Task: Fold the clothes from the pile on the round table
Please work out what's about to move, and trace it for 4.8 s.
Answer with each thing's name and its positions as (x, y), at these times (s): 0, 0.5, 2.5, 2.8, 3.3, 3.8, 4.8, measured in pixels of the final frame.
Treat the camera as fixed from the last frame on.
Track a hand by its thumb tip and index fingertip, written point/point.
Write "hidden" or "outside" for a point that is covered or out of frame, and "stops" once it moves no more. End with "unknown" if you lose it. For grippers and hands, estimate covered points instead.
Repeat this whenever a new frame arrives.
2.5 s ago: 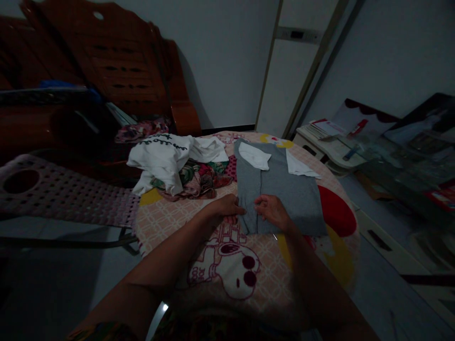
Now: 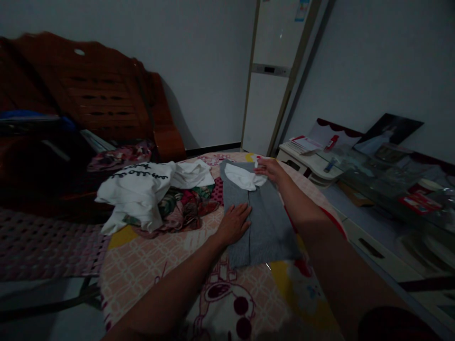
gray T-shirt with white sleeves: (256, 210) (255, 210) (249, 217) (248, 206) (248, 203) (248, 222) (246, 235)
left hand: (250, 223)/(252, 209) (250, 223)/(252, 209) (228, 264)/(232, 266) (234, 215)/(230, 221) (232, 236)/(241, 224) (223, 255)/(230, 258) (235, 208)/(238, 208)
right hand: (257, 161)/(256, 160) (269, 218)/(270, 219) (278, 264)/(272, 266) (276, 225)/(269, 222) (265, 239)/(260, 231) (278, 258)/(266, 260) (252, 203)/(248, 196)

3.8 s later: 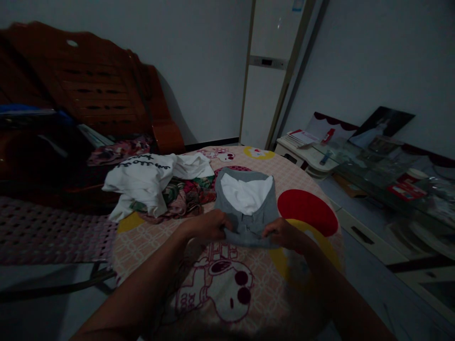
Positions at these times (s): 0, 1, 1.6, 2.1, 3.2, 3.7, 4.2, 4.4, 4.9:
gray T-shirt with white sleeves: (247, 207) (245, 221) stops
left hand: (224, 236)/(231, 239) (234, 197)/(237, 197) (236, 198)/(240, 198) (236, 198)/(240, 198) (216, 180)/(218, 179) (219, 174)/(219, 169) (227, 172)/(225, 171) (226, 173)/(230, 169) (223, 174)/(229, 174)
right hand: (274, 240)/(263, 242) (250, 192)/(246, 186) (300, 213)/(300, 198) (258, 195)/(258, 196) (261, 196)/(257, 192) stops

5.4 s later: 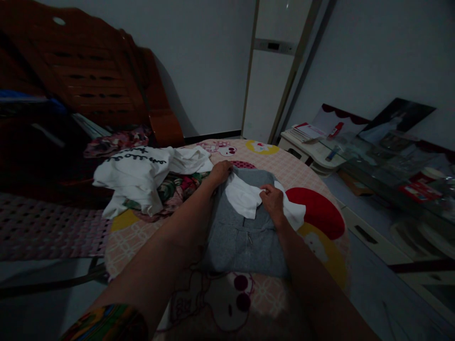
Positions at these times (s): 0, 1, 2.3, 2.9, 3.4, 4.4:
left hand: (227, 171)/(232, 171) (229, 183)/(233, 176) (249, 223)/(252, 225) (249, 208)/(253, 207) (251, 205)/(258, 201) (254, 200)/(251, 194)

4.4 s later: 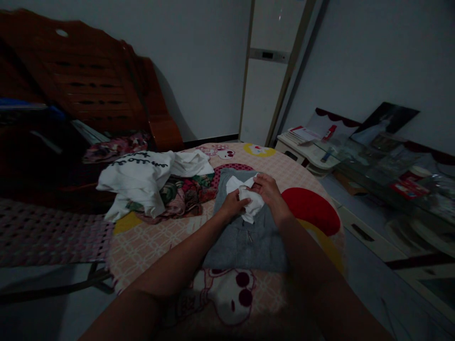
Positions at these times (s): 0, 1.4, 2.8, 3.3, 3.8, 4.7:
gray T-shirt with white sleeves: (246, 219) (246, 220) (246, 217) (246, 218) (246, 218) (246, 203)
left hand: (253, 199)/(250, 194) (234, 196)/(241, 186) (236, 239)/(240, 227) (234, 241)/(233, 230) (231, 242)/(231, 235) (230, 190)/(236, 186)
right hand: (251, 178)/(257, 177) (268, 177)/(268, 178) (260, 237)/(264, 229) unknown

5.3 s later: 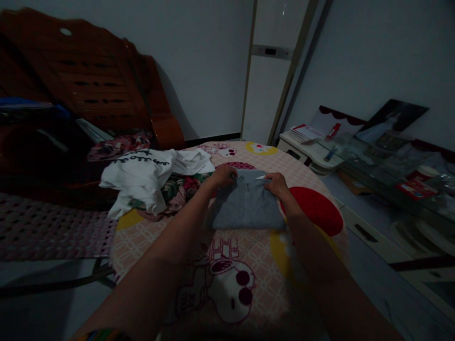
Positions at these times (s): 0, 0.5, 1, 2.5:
left hand: (230, 181)/(237, 177) (230, 183)/(236, 179) (229, 183)/(225, 177) (230, 213)/(230, 207)
right hand: (267, 185)/(262, 182) (267, 186)/(262, 183) (267, 187)/(268, 181) (270, 219)/(265, 211)

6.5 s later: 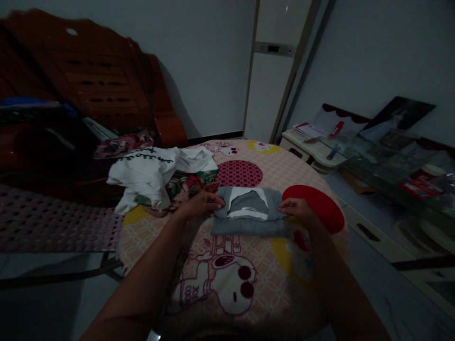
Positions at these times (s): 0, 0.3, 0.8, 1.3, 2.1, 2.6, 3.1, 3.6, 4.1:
left hand: (224, 206)/(223, 206) (218, 186)/(215, 191) (219, 188)/(222, 190) (222, 189)/(224, 191) (216, 182)/(216, 185) (221, 189)/(223, 189) (220, 183)/(220, 185) (230, 197)/(225, 189) (229, 197)/(226, 189)
right hand: (282, 209)/(282, 207) (285, 193)/(284, 194) (277, 193)/(273, 191) (278, 194)/(274, 192) (278, 195)/(274, 192) (277, 195)/(274, 192) (278, 195)/(274, 192) (270, 196)/(272, 193) (275, 199)/(273, 190)

